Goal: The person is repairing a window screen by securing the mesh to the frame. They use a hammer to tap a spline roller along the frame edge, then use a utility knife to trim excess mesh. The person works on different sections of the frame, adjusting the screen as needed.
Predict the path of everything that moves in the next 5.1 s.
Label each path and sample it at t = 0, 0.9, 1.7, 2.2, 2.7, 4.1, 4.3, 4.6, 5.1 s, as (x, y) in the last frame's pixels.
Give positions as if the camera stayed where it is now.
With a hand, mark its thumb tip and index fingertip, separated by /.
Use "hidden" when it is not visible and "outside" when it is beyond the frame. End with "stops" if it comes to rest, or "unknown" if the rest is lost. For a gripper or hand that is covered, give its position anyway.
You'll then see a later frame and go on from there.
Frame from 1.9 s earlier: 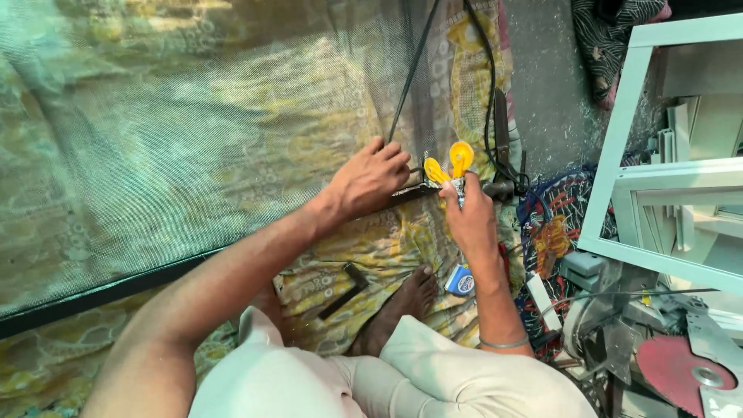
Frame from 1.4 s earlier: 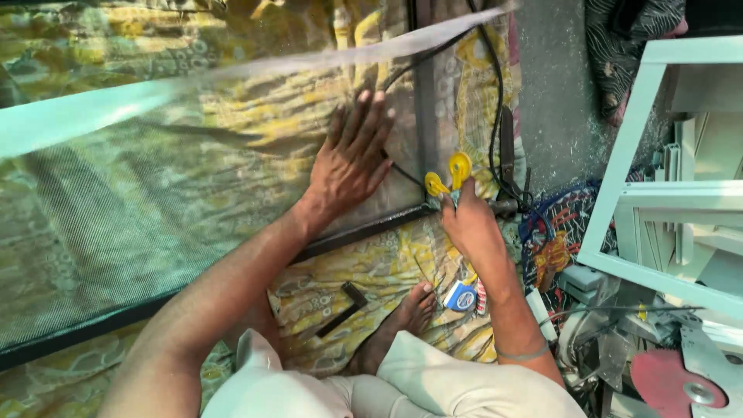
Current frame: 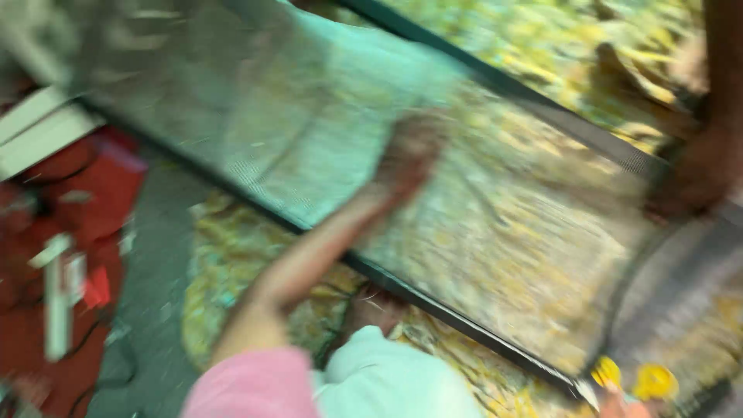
yellow two-wheel spline roller: hidden (622, 335) (639, 303) (597, 361) hidden (609, 342) (611, 332) (622, 311) (620, 356)
black rubber spline cord: (621, 284) (621, 284) (621, 284) (621, 284) (621, 284) (612, 236) (618, 231) (621, 208) (618, 215)
left hand: (441, 140)/(445, 128) (585, 291)/(612, 235) (570, 298)/(606, 246) (566, 301)/(603, 247) (577, 293)/(607, 241) (570, 294)/(582, 293) (564, 302)/(582, 304) (572, 314)/(590, 300) (572, 311)/(578, 302)

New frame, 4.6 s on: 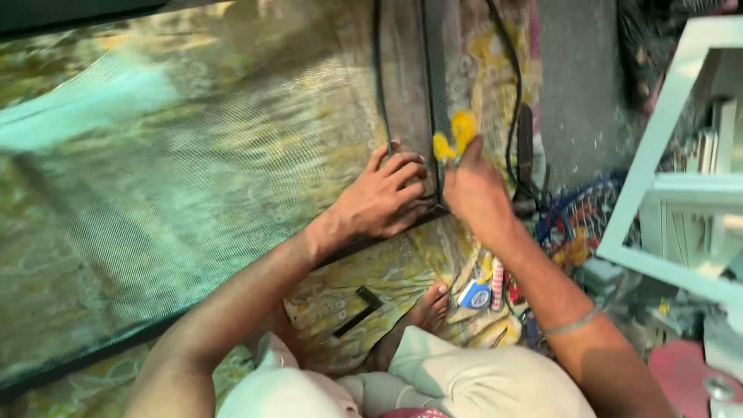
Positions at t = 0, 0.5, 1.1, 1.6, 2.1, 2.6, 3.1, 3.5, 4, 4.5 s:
yellow two-wheel spline roller: (456, 160) (477, 202) (502, 253) (466, 245) (466, 249) (467, 238) (469, 243) (471, 244) (471, 241) (473, 238)
black rubber spline cord: (378, 81) (385, 84) (429, 106) stops
left hand: (417, 209)/(420, 187) (417, 202)/(416, 190) (431, 227)/(463, 203) (414, 263)/(417, 245) (410, 261)/(421, 246) (409, 258)/(422, 238) (409, 261)/(418, 244) (409, 261)/(420, 240) (413, 260)/(423, 240) (416, 256)/(424, 239)
right hand: (450, 157)/(483, 132) outside (485, 239)/(499, 217) (456, 246)/(478, 223) (454, 249)/(462, 230) (457, 236)/(481, 220) (459, 242)/(484, 228) (460, 247)/(490, 227) (458, 241)/(479, 229) (457, 233)/(484, 227)

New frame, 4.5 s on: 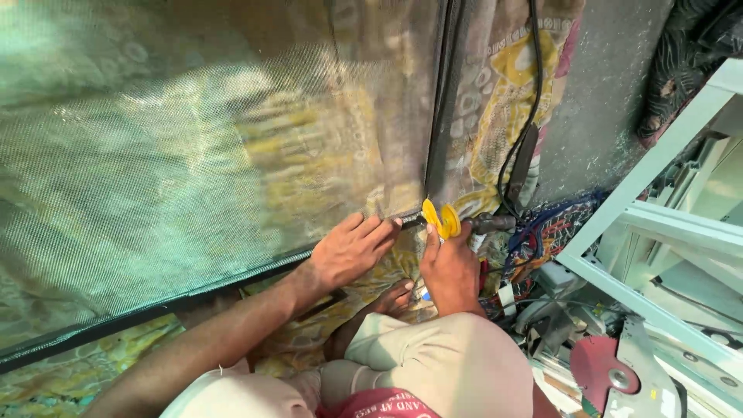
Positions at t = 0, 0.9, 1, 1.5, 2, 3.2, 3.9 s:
yellow two-wheel spline roller: (445, 236) (446, 224) (445, 224) (454, 214) (456, 196) (462, 159) (467, 147)
left hand: (380, 245)/(394, 229) (382, 249)/(397, 227) (382, 248)/(398, 224) (383, 251)/(399, 228) (383, 258)/(397, 236) (392, 254)/(402, 233) (395, 253)/(403, 230)
right hand: (430, 228)/(459, 226) (433, 220)/(455, 222) (432, 218)/(455, 217) (437, 207)/(464, 202) (441, 189)/(467, 185) (445, 153)/(485, 140) (450, 141)/(488, 127)

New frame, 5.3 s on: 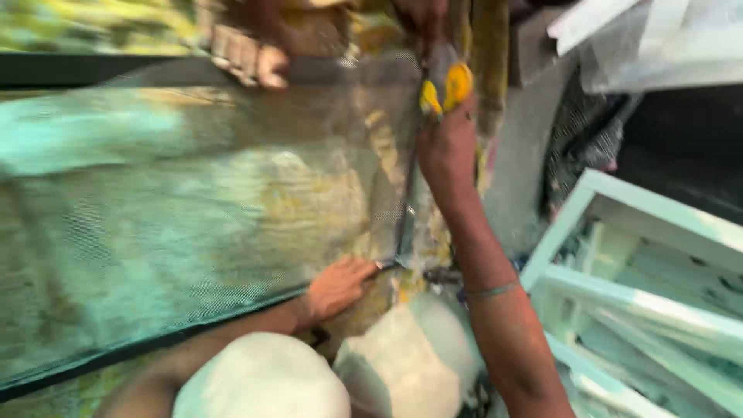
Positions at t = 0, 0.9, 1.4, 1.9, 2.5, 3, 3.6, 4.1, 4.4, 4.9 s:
yellow two-wheel spline roller: (445, 111) (416, 265) (453, 141) (428, 229) (470, 115) (449, 164) (437, 139) (411, 262) (424, 262) (427, 260)
left hand: (368, 281)/(376, 265) (369, 276)/(374, 265) (367, 269)/(377, 256) (373, 263)/(375, 254) (377, 276)/(378, 266) (370, 282)/(372, 270) (356, 276)/(357, 266) (333, 279)/(346, 269) (308, 285)/(323, 280) (235, 273)/(241, 261)
right hand: (431, 107)/(472, 82) (405, 260)/(438, 250) (441, 137)/(482, 124) (413, 223)/(439, 205) (451, 124)/(480, 107) (433, 179)/(474, 159) (416, 158)/(448, 140) (400, 255)/(434, 245) (410, 269)/(426, 257) (420, 277)/(442, 273)

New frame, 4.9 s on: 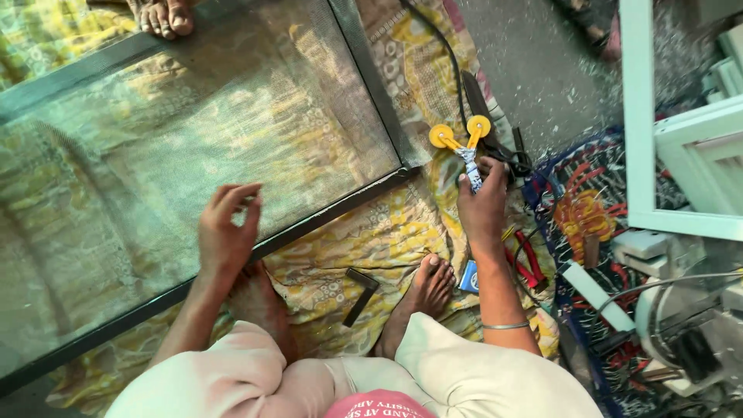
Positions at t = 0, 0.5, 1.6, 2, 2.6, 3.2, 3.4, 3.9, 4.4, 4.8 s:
yellow two-wheel spline roller: (469, 163) (458, 151) (472, 155) stops
black-framed mesh window screen: (151, 168) (151, 168) (81, 212) (77, 202) (72, 176) (39, 50) (63, 27) (105, 39) (110, 50) (115, 52)
black rubber spline cord: (348, 46) hidden outside outside (424, 36) (431, 32) (439, 33) (435, 49) (424, 49) (424, 49)
left hand: (261, 199)/(261, 186) (148, 276)/(136, 274) (15, 342)/(57, 332) outside/(36, 353) outside outside outside outside outside outside
right hand: (465, 178)/(485, 160) (442, 150)/(452, 136) (404, 145)/(414, 127) (418, 165)/(432, 161) (398, 221)/(431, 194) (395, 231)/(407, 229) (400, 233)/(400, 226) (393, 227)/(394, 224) (388, 227)/(388, 225) (391, 227)/(393, 219)

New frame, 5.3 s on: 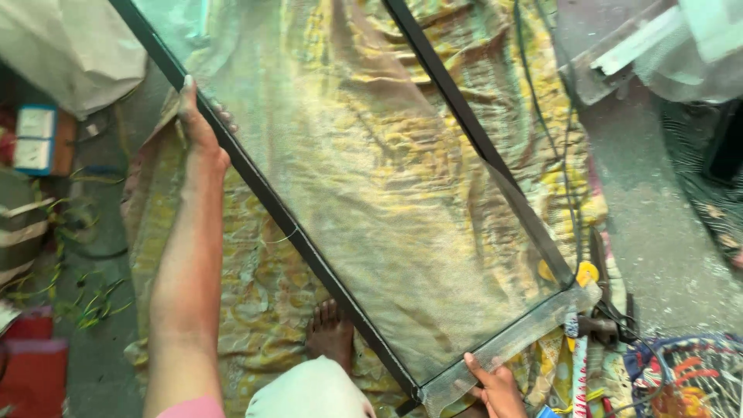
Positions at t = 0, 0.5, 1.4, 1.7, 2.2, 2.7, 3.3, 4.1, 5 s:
black-framed mesh window screen: (331, 134) (379, 141) (384, 165) (387, 171) (392, 166) (390, 201) (399, 204) (397, 188) (399, 175)
black rubber spline cord: (575, 215) (588, 179) (530, 272) (509, 260) (506, 252) (493, 245) (502, 268) (486, 265) (488, 260)
left hand: (185, 80)/(208, 102) (257, 58)/(255, 69) (263, 186)/(275, 192) (300, 244)/(296, 246) (313, 256)/(297, 246) (298, 237)/(277, 225) (291, 226)/(274, 211) (293, 240)/(278, 226) (292, 243)/(282, 233)
right hand: (470, 356)/(471, 351) (464, 357)/(463, 349) (403, 394)/(393, 380) (409, 402)/(399, 384) outside (503, 326)/(511, 323) (520, 330)/(520, 327) (532, 361)/(523, 352) (529, 379)/(515, 365)

